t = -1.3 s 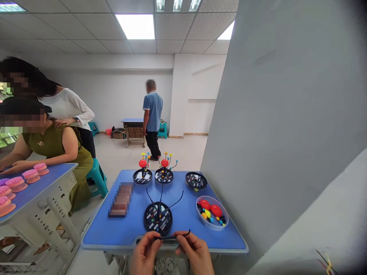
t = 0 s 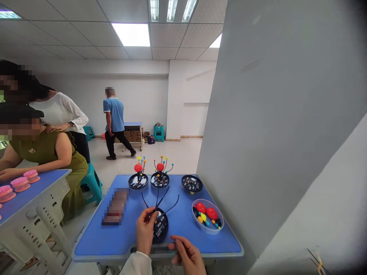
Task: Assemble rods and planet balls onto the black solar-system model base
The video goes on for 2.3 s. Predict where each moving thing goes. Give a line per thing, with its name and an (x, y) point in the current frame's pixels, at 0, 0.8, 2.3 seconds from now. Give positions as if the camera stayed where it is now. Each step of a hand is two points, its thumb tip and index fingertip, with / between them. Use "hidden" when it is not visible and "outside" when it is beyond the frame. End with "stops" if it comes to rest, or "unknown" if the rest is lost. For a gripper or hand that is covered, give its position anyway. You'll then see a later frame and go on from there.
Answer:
left hand: (158, 209)/(156, 208) (158, 209)/(157, 209) (153, 214)/(156, 213)
right hand: (176, 238)/(169, 234) (161, 215)/(156, 203) (178, 230)/(165, 217)

